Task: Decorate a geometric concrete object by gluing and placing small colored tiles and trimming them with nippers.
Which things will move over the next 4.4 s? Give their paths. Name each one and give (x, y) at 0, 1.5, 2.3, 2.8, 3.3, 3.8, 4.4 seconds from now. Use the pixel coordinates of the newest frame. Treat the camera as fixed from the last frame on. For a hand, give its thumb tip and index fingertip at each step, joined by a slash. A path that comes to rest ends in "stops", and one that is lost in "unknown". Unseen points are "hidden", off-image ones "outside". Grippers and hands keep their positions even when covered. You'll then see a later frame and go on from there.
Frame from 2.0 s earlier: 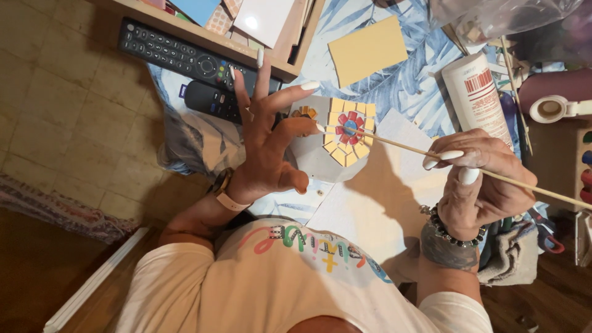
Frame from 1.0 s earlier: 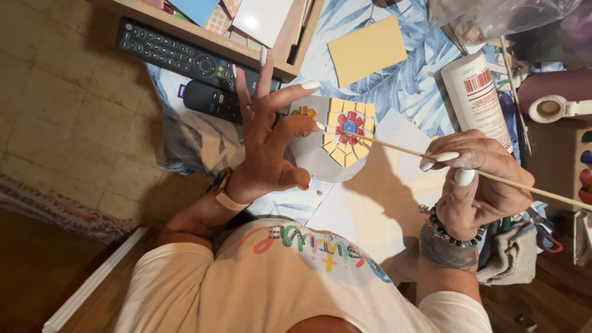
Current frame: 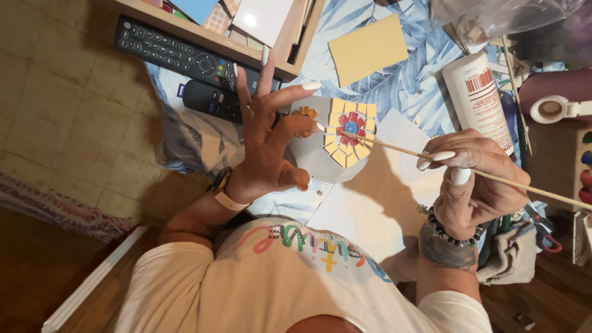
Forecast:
left hand: (303, 186)/(314, 131) (302, 186)/(314, 130) (305, 180)/(316, 123) (304, 182)/(316, 125) (302, 189)/(315, 130) (288, 204)/(310, 141) (294, 200)/(310, 139)
right hand: (461, 167)/(454, 157) (465, 169)/(454, 160) (464, 165)/(453, 153) (462, 165)/(453, 154) (470, 168)/(455, 159) (464, 173)/(452, 168) (460, 171)/(448, 167)

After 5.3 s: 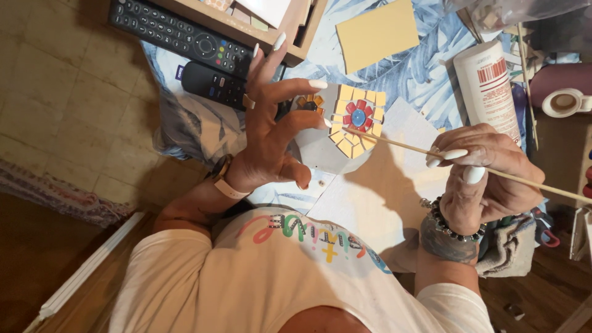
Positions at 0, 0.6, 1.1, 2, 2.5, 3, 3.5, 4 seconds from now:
long wooden skewer: (466, 164) (465, 165) (465, 165) (476, 173) (505, 162) (487, 162) (486, 172) (496, 150)
left hand: (303, 187)/(321, 124) (289, 216)/(317, 148) (296, 212)/(321, 148) (309, 223)/(335, 159) (256, 191)/(271, 107) (275, 191)/(293, 112) (278, 192)/(297, 114) (285, 181)/(303, 109)
right hand: (471, 166)/(459, 158) (480, 164)/(466, 159) (469, 175)/(462, 158) (504, 182)/(485, 171) (565, 186)/(537, 170) (520, 171)/(497, 162) (525, 176)/(511, 168) (525, 161)/(509, 146)

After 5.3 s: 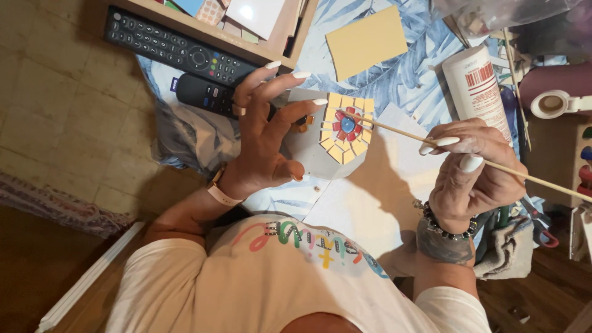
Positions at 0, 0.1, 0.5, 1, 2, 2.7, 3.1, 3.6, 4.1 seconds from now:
long wooden skewer: (464, 154) (464, 153) (463, 156) (460, 160) (457, 161) (517, 216) (554, 257) (435, 145) (444, 228)
small yellow mosaic tile: (328, 121) (328, 121) (328, 121) (328, 121) (316, 111) (316, 111) (314, 111) (358, 213) (386, 253)
left hand: (298, 176)/(316, 106) (297, 176)/(316, 106) (296, 177)/(315, 108) (292, 177)/(311, 111) (299, 119)/(316, 97) (308, 127)/(313, 113) (307, 129)/(302, 125) (356, 241)/(362, 243) (391, 292)/(388, 275)
right hand: (472, 157)/(454, 144) (472, 158)/(454, 145) (473, 159)/(455, 146) (469, 164)/(453, 152) (457, 162)/(442, 150) (552, 234)/(538, 212) (591, 286)/(577, 261) (452, 153)/(465, 140) (406, 283)/(410, 288)

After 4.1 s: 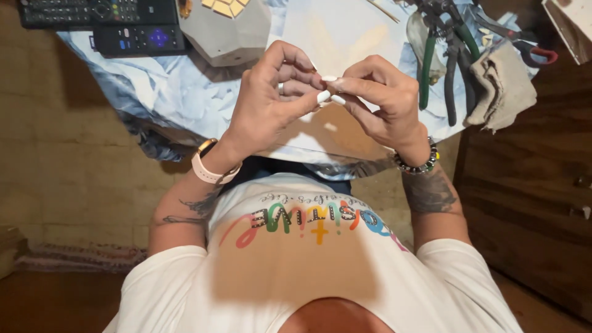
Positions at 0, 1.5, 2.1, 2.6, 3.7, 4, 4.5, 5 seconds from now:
small yellow mosaic tile: (328, 90) hidden hidden hidden (376, 107) hidden hidden hidden
green-handled tile nippers: (440, 32) (442, 28) (473, 46) (419, 95) (413, 118) (415, 122) (423, 132) (447, 162)
left hand: (322, 95)/(306, 74) (310, 123)/(308, 132) (304, 115)/(300, 125) (310, 107)/(304, 119) (366, 103)/(360, 110) (374, 103)/(367, 111) (384, 113)/(376, 121) (412, 140)/(407, 146)
right hand: (341, 89)/(335, 78) (432, 54)/(442, 62) (493, 89)/(486, 110) (415, 116)/(429, 75) (443, 131)/(437, 114) (449, 140)/(438, 116) (452, 145)/(449, 133) (480, 183)/(474, 164)

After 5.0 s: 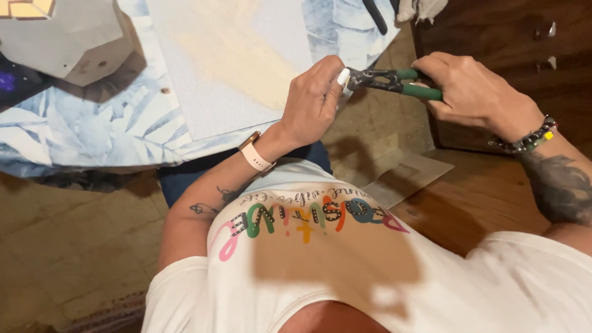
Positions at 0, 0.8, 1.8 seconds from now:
left hand: (337, 78)/(336, 86) (349, 83)/(347, 92) (352, 83)/(347, 93)
right hand: (430, 89)/(418, 72) (440, 98)/(421, 70) (435, 103)/(419, 76)

